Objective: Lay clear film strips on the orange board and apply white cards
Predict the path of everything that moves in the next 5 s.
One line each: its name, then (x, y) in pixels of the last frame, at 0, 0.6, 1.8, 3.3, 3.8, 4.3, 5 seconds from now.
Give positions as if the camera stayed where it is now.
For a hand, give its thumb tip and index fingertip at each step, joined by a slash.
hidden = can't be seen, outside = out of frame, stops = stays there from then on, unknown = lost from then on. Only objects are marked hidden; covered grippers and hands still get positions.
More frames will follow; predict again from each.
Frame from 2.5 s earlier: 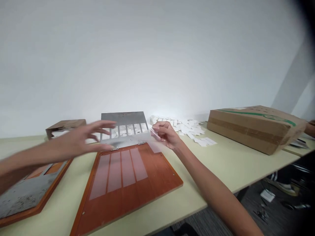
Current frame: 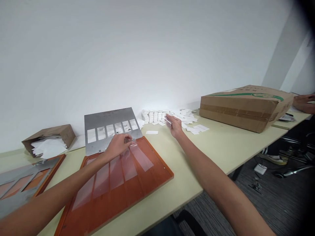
clear film strip: (141, 157) (139, 157) (140, 162) (121, 165) stops
clear film strip: (167, 121) (167, 121) (166, 122) (142, 143) (147, 150) (153, 155) (144, 155)
left hand: (135, 142)/(133, 142) (136, 141)/(134, 141) (137, 147)/(139, 150) (146, 151)/(140, 144) (154, 160)/(150, 172) unknown
right hand: (166, 114)/(167, 116) (166, 115)/(167, 117) (165, 115)/(165, 118) (137, 126)/(141, 125) (138, 135)/(142, 136) (141, 139)/(144, 140) (149, 156)/(140, 151)

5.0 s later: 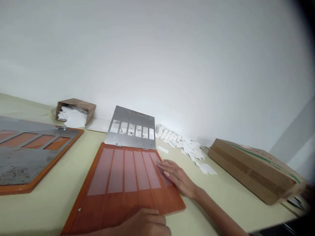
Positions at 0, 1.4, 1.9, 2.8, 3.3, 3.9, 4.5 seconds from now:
clear film strip: (161, 169) (161, 170) (160, 170) (152, 160) stops
hinged slotted metal plate: (132, 129) (132, 129) (132, 129) (134, 147) (136, 160) (126, 177) (131, 167)
right hand: (167, 173)/(159, 163) (166, 178)/(160, 164) (166, 177)/(160, 163) (185, 160)/(176, 159) (215, 156)/(211, 156) (155, 196)/(147, 179) (157, 182)/(163, 173)

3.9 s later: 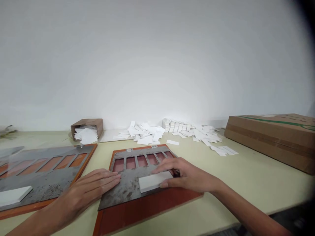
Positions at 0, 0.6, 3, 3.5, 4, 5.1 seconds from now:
hinged slotted metal plate: (140, 176) (143, 183) stops
stack of white cards: hidden hidden (141, 127) (141, 126) (137, 118) (118, 162)
left hand: (100, 191)/(120, 181) (86, 215)/(108, 172) unknown
right hand: (162, 187)/(153, 174) (161, 175)/(166, 165) (140, 125)/(142, 124) (140, 124)/(142, 123) (133, 118)/(136, 118) (118, 168)/(114, 159)

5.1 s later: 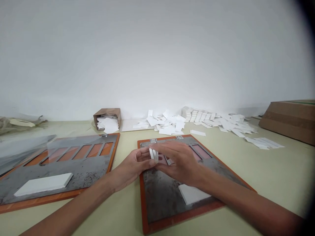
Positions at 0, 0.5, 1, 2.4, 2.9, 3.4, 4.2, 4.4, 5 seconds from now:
stack of white cards: (154, 155) (154, 159) (155, 162) (156, 159) (143, 143) (158, 152) (165, 152) (161, 156) (158, 161)
left hand: (157, 161)/(162, 151) (160, 168)/(159, 149) (160, 170)/(160, 150) (164, 168)/(161, 149) (152, 156)/(143, 132) unknown
right hand: (154, 161)/(150, 151) (155, 169)/(146, 156) (159, 165)/(147, 155) (161, 163)/(149, 154) (159, 184)/(154, 131) (159, 185)/(152, 137) (157, 177)/(159, 139) (155, 174)/(155, 142) (154, 176)/(149, 149)

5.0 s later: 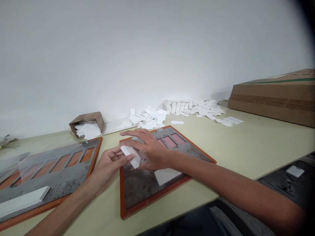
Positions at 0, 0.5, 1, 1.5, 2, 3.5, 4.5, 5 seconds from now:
stack of white cards: (131, 156) (130, 157) (130, 158) (152, 142) (178, 134) (176, 136) (176, 136) (175, 133)
left hand: (133, 156)/(132, 154) (130, 154)/(134, 149) (129, 155)/(130, 153) (121, 144)/(130, 140) (119, 143)/(124, 146) (111, 139)/(125, 145) (113, 139)/(125, 145) (113, 140)/(126, 145)
right hand: (130, 170)/(121, 147) (133, 174)/(120, 146) (132, 171)/(119, 147) (158, 156)/(143, 135) (184, 142)/(173, 131) (184, 145)/(171, 134) (184, 144)/(171, 134) (182, 142)/(170, 129)

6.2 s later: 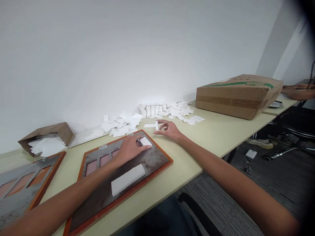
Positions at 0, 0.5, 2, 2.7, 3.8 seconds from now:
stack of white cards: (157, 126) (156, 127) (134, 145) (145, 126) (146, 127)
left hand: (151, 145)/(144, 138) (149, 147)/(151, 141) (100, 162)/(105, 157) (134, 155)/(130, 143) (134, 151)/(135, 150)
right hand: (154, 133)/(156, 122) (154, 135)/(155, 123) (137, 156)/(128, 139) (143, 131)/(142, 121) (143, 133)/(143, 123)

